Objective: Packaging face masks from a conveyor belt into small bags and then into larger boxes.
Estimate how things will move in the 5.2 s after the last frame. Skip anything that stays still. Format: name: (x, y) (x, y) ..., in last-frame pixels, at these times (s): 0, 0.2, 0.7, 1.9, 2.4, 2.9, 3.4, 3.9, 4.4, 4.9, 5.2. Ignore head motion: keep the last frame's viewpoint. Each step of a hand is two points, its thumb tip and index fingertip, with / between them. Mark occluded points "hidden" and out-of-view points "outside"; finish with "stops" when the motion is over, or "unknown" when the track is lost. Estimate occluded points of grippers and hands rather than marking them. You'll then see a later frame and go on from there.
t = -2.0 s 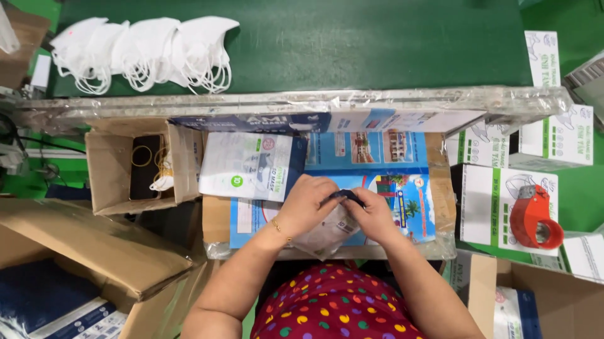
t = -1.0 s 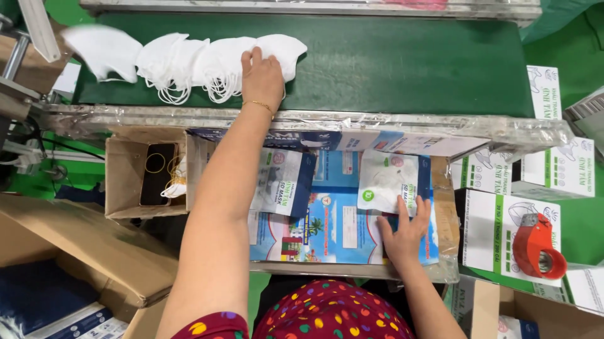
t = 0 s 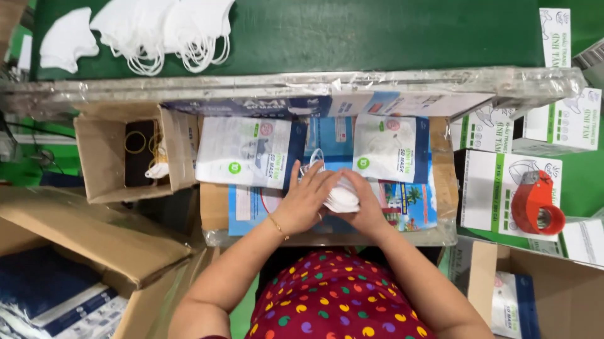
white and navy mask pouch: (250, 153) (250, 153) (241, 152) (258, 159) (269, 162) (279, 160) (295, 174) (331, 209) (339, 222) (390, 154) (397, 145)
bunch of white face masks: (338, 191) (339, 203) (368, 189) (339, 197) (364, 234) (349, 211) (356, 179) hidden hidden hidden hidden
bunch of white face masks: (198, 28) (198, 28) (198, 28) (198, 28) (198, 28) (198, 28) (198, 28) (198, 28) (198, 28) (213, 19) (237, 18)
left hand: (325, 212)/(338, 173) (324, 217)/(340, 179) (293, 160)/(292, 149) (301, 162)/(291, 167) (306, 169)/(297, 171) (315, 169)/(307, 172) (338, 190)/(330, 187) (337, 187)/(336, 182) (348, 196)/(346, 191) (253, 50)/(227, 0) (233, 35)/(230, 18)
right hand: (330, 210)/(346, 173) (338, 214)/(339, 191) (369, 196)/(367, 186) (366, 203)/(353, 189) (375, 241)/(371, 227) (362, 218)/(357, 205) (351, 191)/(349, 179) (353, 216)/(346, 212) (355, 196)/(353, 192) (400, 167)/(430, 143) (370, 172)/(390, 142)

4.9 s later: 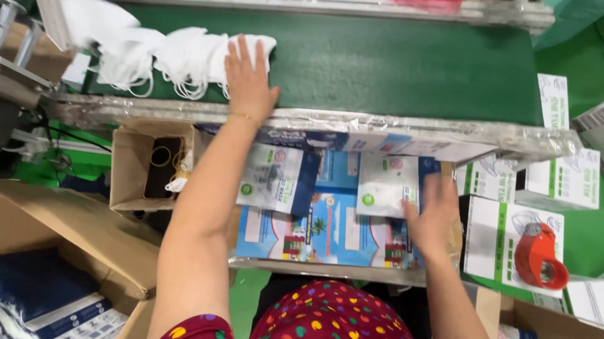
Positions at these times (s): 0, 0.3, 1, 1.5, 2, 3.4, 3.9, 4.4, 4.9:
white and navy mask pouch: (277, 179) (277, 179) (277, 179) (277, 179) (262, 175) (342, 240) (338, 240) (402, 183) (404, 184)
bunch of white face masks: (247, 57) (266, 56) (335, 216) (359, 242) (330, 235) hidden hidden hidden hidden
bunch of white face masks: (189, 58) (189, 58) (189, 58) (189, 58) (189, 58) (189, 58) (189, 58) (189, 58) (264, 68)
left hand: (278, 84)/(261, 42) (259, 70)/(259, 55) (318, 235)/(306, 177) (313, 208)/(319, 188) (299, 177)/(295, 172) (340, 210)/(341, 209) (347, 223)/(341, 217) (285, 107)/(269, 74) (263, 89)/(261, 81)
right hand: (406, 199)/(434, 179) (377, 202)/(396, 175) (345, 228)/(352, 204) (375, 244)/(366, 231) (346, 245)/(334, 224) (351, 238)/(350, 227) (355, 228)/(350, 220) (415, 200)/(448, 177) (373, 210)/(388, 182)

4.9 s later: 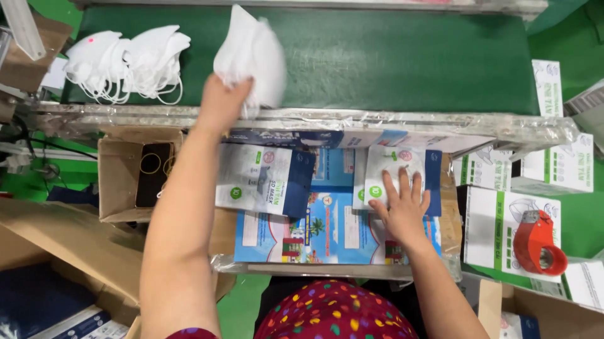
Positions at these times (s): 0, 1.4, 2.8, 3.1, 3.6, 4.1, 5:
white and navy mask pouch: (264, 180) (255, 176) (318, 221) (325, 243) (392, 175) (400, 176) (396, 173)
bunch of white face masks: (250, 61) (359, 206) hidden hidden hidden hidden hidden
bunch of white face masks: (156, 59) (156, 59) (156, 59) (156, 59) (156, 59) (232, 42) (331, 222)
left hand: (251, 82)/(249, 74) (293, 187)/(290, 173) (335, 212)/(334, 208) (336, 222)/(333, 218) (291, 136)/(278, 111) (234, 70)/(229, 54) (327, 240)/(339, 201)
right hand: (371, 203)/(385, 174) (364, 209)/(363, 203) (334, 237)/(332, 228) (342, 229)/(342, 212) (418, 187)/(415, 183) (368, 205)/(383, 175) (325, 237)/(329, 218)

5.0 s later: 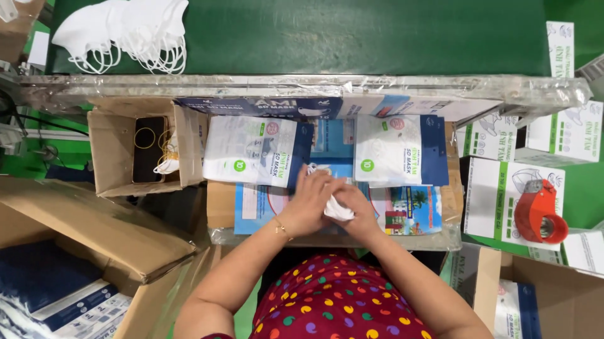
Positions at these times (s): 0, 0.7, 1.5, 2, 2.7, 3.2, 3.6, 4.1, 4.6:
white and navy mask pouch: (258, 152) (258, 148) (329, 206) (330, 209) (377, 187) (421, 160) (423, 176) (405, 204) (466, 243)
bunch of white face masks: (334, 200) (332, 209) (347, 192) hidden hidden hidden hidden hidden hidden
left hand: (330, 219)/(342, 179) (298, 151)/(294, 149) (325, 179)/(321, 155) (332, 184)/(327, 176) (339, 175)/(338, 157) (377, 166)/(350, 132) (351, 202)/(362, 152) (347, 209)/(355, 179) (389, 266)/(403, 216)
right hand: (327, 216)/(332, 197) (351, 220)/(338, 202) (341, 208)/(339, 200) (342, 221)/(341, 205) (383, 188)/(382, 182) (415, 169)/(461, 147) (397, 206)/(457, 156) (389, 231)/(450, 176) (460, 236)/(463, 228)

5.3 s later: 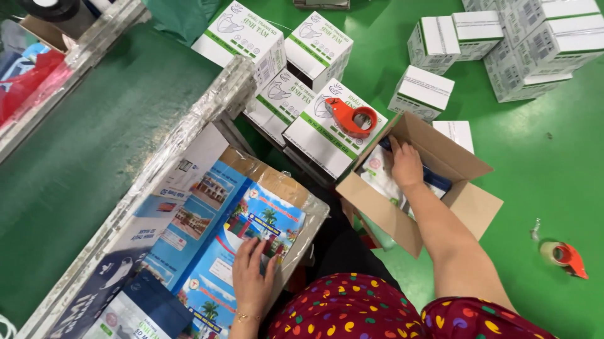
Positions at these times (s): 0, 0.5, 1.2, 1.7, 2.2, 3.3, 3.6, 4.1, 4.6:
white and navy mask pouch: (401, 177) (405, 176) hidden hidden (351, 252) stops
white and navy mask pouch: (140, 311) (140, 311) (140, 311) (140, 311) (140, 311) outside (153, 326) (205, 334) (205, 331)
bunch of white face masks: outside outside outside outside (203, 308) (213, 288) (211, 309) (210, 298) hidden
left hand: (274, 259)/(262, 242) (280, 256)/(271, 240) (27, 298)/outside (37, 307)/(7, 297) (226, 311)/(175, 290) (173, 307)/(162, 308) (205, 311)/(194, 313) (177, 323)/(167, 315) (182, 316)/(181, 313)
right hand: (394, 156)/(391, 141) (374, 183)/(382, 156) (257, 256)/(245, 248) (243, 271)/(228, 261) (242, 286)/(216, 265) (251, 268)/(229, 271) (230, 283)/(230, 276) (238, 296)/(228, 289) (246, 299)/(234, 289)

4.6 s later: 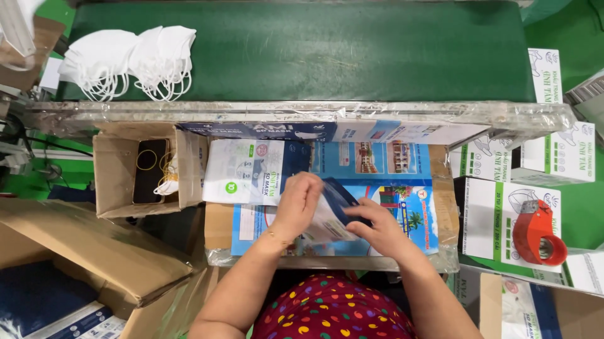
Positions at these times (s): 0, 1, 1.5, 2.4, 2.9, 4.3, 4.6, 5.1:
white and navy mask pouch: (326, 215) (391, 172) (396, 171) (396, 171) (396, 171) (396, 171) (396, 171) hidden
white and navy mask pouch: (253, 171) (253, 171) (253, 171) (247, 171) (251, 170) (314, 241) (317, 241) (398, 172)
bunch of white face masks: (163, 59) (163, 59) (294, 110) (420, 272) (332, 203) hidden hidden hidden
left hand: (326, 190)/(325, 187) (271, 101)/(250, 68) (283, 128)/(285, 115) (287, 175)/(288, 157) (286, 166)/(280, 165) (331, 213)/(328, 208) (332, 216)/(326, 213) (261, 134)/(250, 118)
right hand: (348, 228)/(346, 213) (407, 192)/(412, 183) (364, 209)/(373, 181) (360, 215)/(356, 200) (349, 217)/(339, 203) (341, 221)/(339, 197) (341, 222)/(338, 218) (427, 185)/(422, 181)

